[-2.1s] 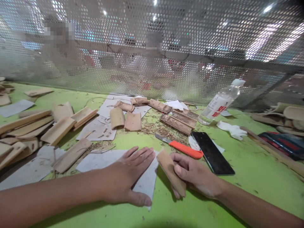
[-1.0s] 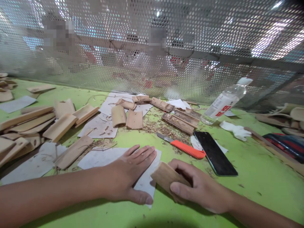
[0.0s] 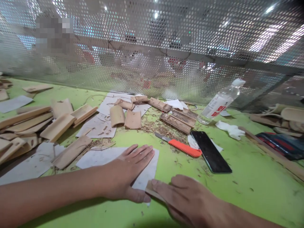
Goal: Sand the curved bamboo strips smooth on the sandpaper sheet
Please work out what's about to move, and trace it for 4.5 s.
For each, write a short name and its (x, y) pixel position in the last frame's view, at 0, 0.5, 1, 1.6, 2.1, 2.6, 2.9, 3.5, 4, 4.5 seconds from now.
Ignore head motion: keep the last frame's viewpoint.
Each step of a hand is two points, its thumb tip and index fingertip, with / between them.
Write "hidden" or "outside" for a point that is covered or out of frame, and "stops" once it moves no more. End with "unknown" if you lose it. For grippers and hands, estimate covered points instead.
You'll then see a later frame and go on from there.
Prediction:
curved bamboo strip: (164, 196) (170, 164) (173, 163) (173, 159) (178, 161) (180, 165) (168, 173) (149, 200) (137, 207) (140, 212)
white sandpaper sheet: (122, 170) (122, 170) (122, 170) (122, 168) (121, 167) (121, 171) (123, 180) (121, 182) stops
left hand: (153, 206)/(155, 153) (154, 206)/(155, 154) (154, 206)/(155, 153) (154, 205)/(155, 153) (160, 186)/(153, 147) (120, 179)/(133, 166) (126, 200)/(132, 156) (130, 216)/(140, 157) stops
right hand: (169, 200)/(151, 181) (171, 156)/(160, 148) (177, 175)/(157, 171) (171, 165)/(161, 162) (180, 149)/(163, 162) (176, 171)/(173, 151) (161, 180)/(152, 167) (144, 206)/(136, 203) (136, 202)/(127, 191) (139, 206)/(128, 194)

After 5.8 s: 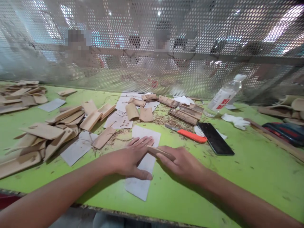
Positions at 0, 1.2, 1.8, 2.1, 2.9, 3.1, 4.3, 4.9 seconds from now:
curved bamboo strip: (161, 154) (154, 171) (158, 154) (161, 152) (169, 157) (162, 155) (163, 156) (165, 150)
white sandpaper sheet: (143, 160) (150, 156) (150, 156) (149, 157) (150, 157) (150, 157) (150, 157) (150, 153)
left hand: (151, 182)/(153, 143) (146, 180)/(150, 141) (146, 183)/(152, 143) (147, 181)/(151, 141) (148, 182)/(152, 140) (148, 182)/(152, 141) (145, 181)/(150, 141) (157, 158)/(160, 135)
right hand: (154, 165)/(147, 162) (153, 167)/(144, 165) (152, 163)/(149, 165) (157, 154)/(154, 154) (166, 142)/(166, 160) (161, 150)/(156, 148) (159, 170)/(155, 174) (164, 143)/(159, 145)

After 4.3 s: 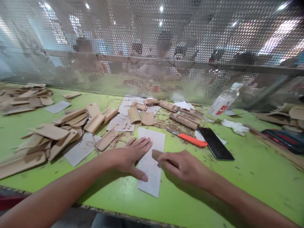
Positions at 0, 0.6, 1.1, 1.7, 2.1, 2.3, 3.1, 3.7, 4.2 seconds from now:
curved bamboo strip: (164, 159) (166, 153) (161, 162) (160, 156) (170, 152) (170, 159) (180, 152) (176, 159) (177, 155)
white sandpaper sheet: (151, 160) (152, 155) (152, 155) (152, 155) (151, 156) (151, 154) (145, 149) (142, 146) (141, 145)
left hand: (146, 184)/(151, 144) (158, 161)/(162, 139) (157, 152)/(145, 160) (157, 151)/(159, 151) (152, 187)/(157, 147) (153, 184)/(159, 150) (155, 166)/(153, 145) (157, 166)/(165, 154) (162, 166)/(167, 149)
right hand: (160, 172)/(156, 177) (166, 147)/(160, 148) (167, 149)/(152, 176) (164, 158)/(162, 166) (168, 155)/(164, 142) (168, 164)/(161, 148) (176, 156)/(172, 139) (173, 160)/(169, 146) (175, 157)/(171, 144)

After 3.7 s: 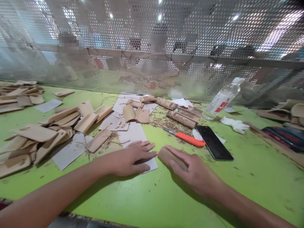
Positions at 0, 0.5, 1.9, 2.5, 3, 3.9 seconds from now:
curved bamboo strip: (172, 160) (174, 156) (170, 160) (174, 161) (169, 171) (194, 166)
right hand: (169, 161)/(165, 146) (171, 158)/(167, 144) (166, 164)/(161, 149) (169, 167)/(163, 153) (169, 168)/(162, 152) (182, 159)/(191, 172)

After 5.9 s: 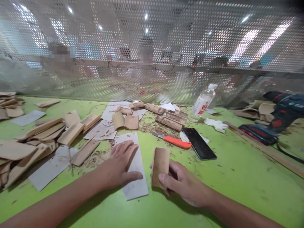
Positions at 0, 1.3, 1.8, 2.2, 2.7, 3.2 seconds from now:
curved bamboo strip: (161, 168) (168, 167) (164, 160) (157, 172) (154, 184) (153, 190)
left hand: (144, 177)/(141, 148) (142, 186)/(144, 150) (136, 161)/(138, 148) (145, 193)/(144, 153) (144, 198)/(145, 155) (141, 203)/(145, 157)
right hand: (156, 174)/(154, 173) (159, 175)/(156, 165) (158, 169)/(161, 160) (151, 173)/(155, 178) (151, 181)/(159, 187) (150, 189)/(157, 192)

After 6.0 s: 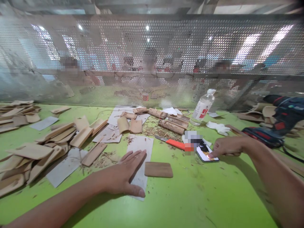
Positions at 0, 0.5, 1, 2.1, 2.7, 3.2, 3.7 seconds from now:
curved bamboo strip: (159, 170) (159, 170) (159, 170) (155, 171) (157, 162) (157, 166) (155, 171)
right hand: (207, 157)/(223, 154) (212, 150)/(227, 148) (199, 138)/(212, 142) (155, 176)/(148, 166) (156, 165)/(150, 153) (157, 172)/(145, 163) (152, 176)/(143, 176)

